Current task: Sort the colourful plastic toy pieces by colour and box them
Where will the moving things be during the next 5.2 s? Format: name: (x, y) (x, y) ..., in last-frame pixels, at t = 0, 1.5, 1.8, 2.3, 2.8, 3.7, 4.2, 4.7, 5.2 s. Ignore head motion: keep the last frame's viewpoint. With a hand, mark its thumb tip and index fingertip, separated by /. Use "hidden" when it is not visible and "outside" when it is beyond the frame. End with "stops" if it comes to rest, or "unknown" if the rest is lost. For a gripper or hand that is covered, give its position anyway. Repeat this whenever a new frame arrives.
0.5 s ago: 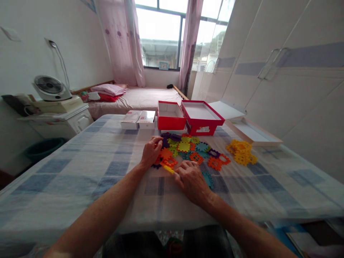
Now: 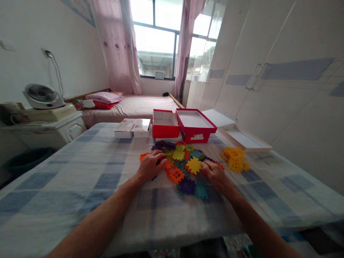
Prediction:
bunch of lime green toy pieces: (178, 154) (187, 161) (194, 151) (180, 149) (179, 146) (169, 153) (205, 146) (264, 164) (260, 166)
purple toy frame piece: hidden (161, 160) (154, 154) (153, 153) hidden hidden hidden hidden hidden
left hand: (166, 160)/(168, 158) (158, 158)/(156, 159) (152, 151)/(152, 150) (153, 152)/(153, 148) (158, 153)/(160, 146) (160, 157)/(164, 155) (158, 155)/(159, 153) stops
right hand: (203, 162)/(206, 172) (190, 156)/(189, 156) (199, 149)/(195, 146) (183, 147)/(181, 148) (180, 146)/(179, 144) (173, 150)/(171, 143) (207, 145)/(204, 142) (267, 158)/(269, 158) (196, 147)/(194, 144)

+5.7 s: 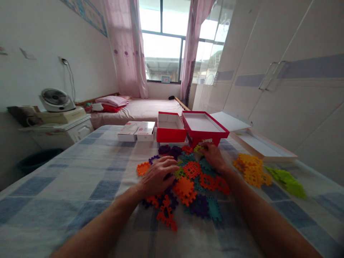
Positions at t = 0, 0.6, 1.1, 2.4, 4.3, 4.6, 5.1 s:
small bunch of lime green toy pieces: (198, 149) (188, 164) (187, 162) (180, 166) (279, 172) hidden hidden
lime green cut-out toy piece: (179, 171) (173, 169) (169, 160) hidden hidden hidden hidden
left hand: (175, 175)/(181, 171) (173, 174)/(172, 170) (164, 163)/(164, 163) (173, 174)/(175, 171) (169, 169)/(172, 166) stops
right hand: (201, 149)/(200, 147) (189, 162)/(185, 161) (187, 157)/(187, 159) (182, 163)/(181, 162) (283, 161)/(279, 159) (216, 168)/(214, 158) (221, 165)/(213, 155)

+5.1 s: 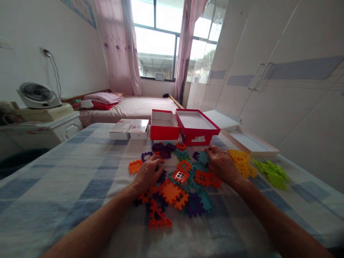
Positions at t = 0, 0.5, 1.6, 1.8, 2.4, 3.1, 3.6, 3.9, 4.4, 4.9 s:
lime green toy piece: hidden (197, 157) (186, 158) (184, 158) hidden hidden hidden hidden hidden hidden
lime green square toy piece: hidden hidden (166, 159) (166, 159) (172, 165) (265, 165) hidden hidden hidden hidden
left hand: (162, 167)/(165, 164) (162, 167)/(166, 164) (163, 157)/(162, 155) (163, 158)/(162, 155) (167, 163)/(167, 158) (166, 162)/(164, 158) (152, 154)/(153, 149) (157, 160)/(159, 152) (155, 158)/(155, 156) (149, 153)/(151, 150)
right hand: (212, 161)/(205, 152) (201, 162)/(194, 153) (182, 161)/(187, 155) (188, 159)/(187, 156) (177, 164)/(177, 162) (272, 159)/(271, 157) (197, 155)/(192, 149) (168, 156)/(162, 149) (175, 150)/(170, 148) (171, 155)/(165, 147)

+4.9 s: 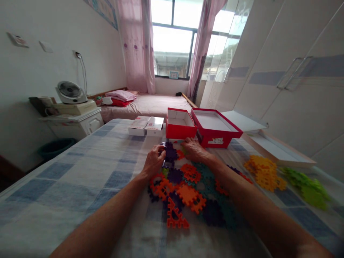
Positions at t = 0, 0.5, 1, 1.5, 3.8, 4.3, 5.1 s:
lime green toy piece: (179, 155) (175, 162) (186, 154) (217, 157) hidden hidden hidden
lime green toy piece: (164, 172) (164, 172) (164, 172) (174, 172) hidden hidden hidden
left hand: (165, 151)/(167, 148) (161, 150)/(163, 149) (169, 158)/(170, 157) (169, 170)/(173, 166) (168, 152)/(167, 151) (167, 151)/(166, 150) (166, 150)/(166, 150)
right hand: (186, 154)/(180, 146) (178, 170)/(169, 157) (186, 160)/(183, 150) (212, 162)/(212, 151) (312, 168)/(306, 162) (190, 206)/(186, 188) (186, 220)/(181, 212)

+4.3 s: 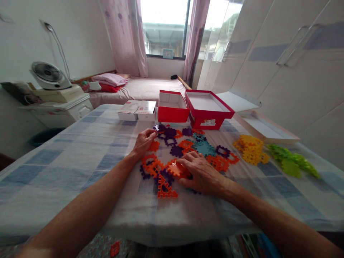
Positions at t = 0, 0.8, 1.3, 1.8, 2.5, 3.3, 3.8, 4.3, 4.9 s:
stack of teal toy pieces: (204, 148) (204, 148) (201, 146) (213, 140) (202, 147) (201, 150) (201, 149) (205, 143) (194, 141)
right hand: (180, 181)/(176, 167) (175, 192)/(170, 186) (202, 150)/(202, 142) (218, 135)/(214, 138) (203, 149)/(204, 141) (200, 151)/(204, 145) (201, 153)/(203, 146) (207, 142)/(207, 134) (194, 144)/(190, 131)

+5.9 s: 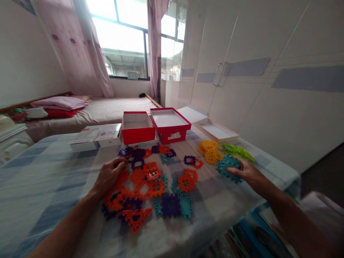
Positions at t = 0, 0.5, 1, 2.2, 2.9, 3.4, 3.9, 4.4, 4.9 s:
bunch of teal toy pieces: (167, 159) (167, 159) (167, 159) hidden (164, 159) (164, 159) (159, 168) (148, 178) (166, 176)
orange toy piece with white window: (153, 174) (153, 174) (153, 174) (153, 174) (153, 174) (153, 174) (147, 174) (139, 160) (138, 160)
left hand: (126, 163)/(127, 162) (126, 163)/(126, 162) (126, 164)/(126, 163) (126, 163)/(127, 163) (125, 163)/(128, 163) (125, 163)/(128, 164) (149, 180)/(153, 172) (135, 162)/(138, 164) (135, 163)/(138, 163)
right hand: (226, 166)/(224, 158) (238, 159)/(239, 155) (234, 158)/(236, 149) (154, 179)/(156, 163) (166, 160)/(168, 154) (168, 156)/(168, 157) (161, 161)/(166, 168) (150, 179)/(151, 178) (166, 169)/(163, 168)

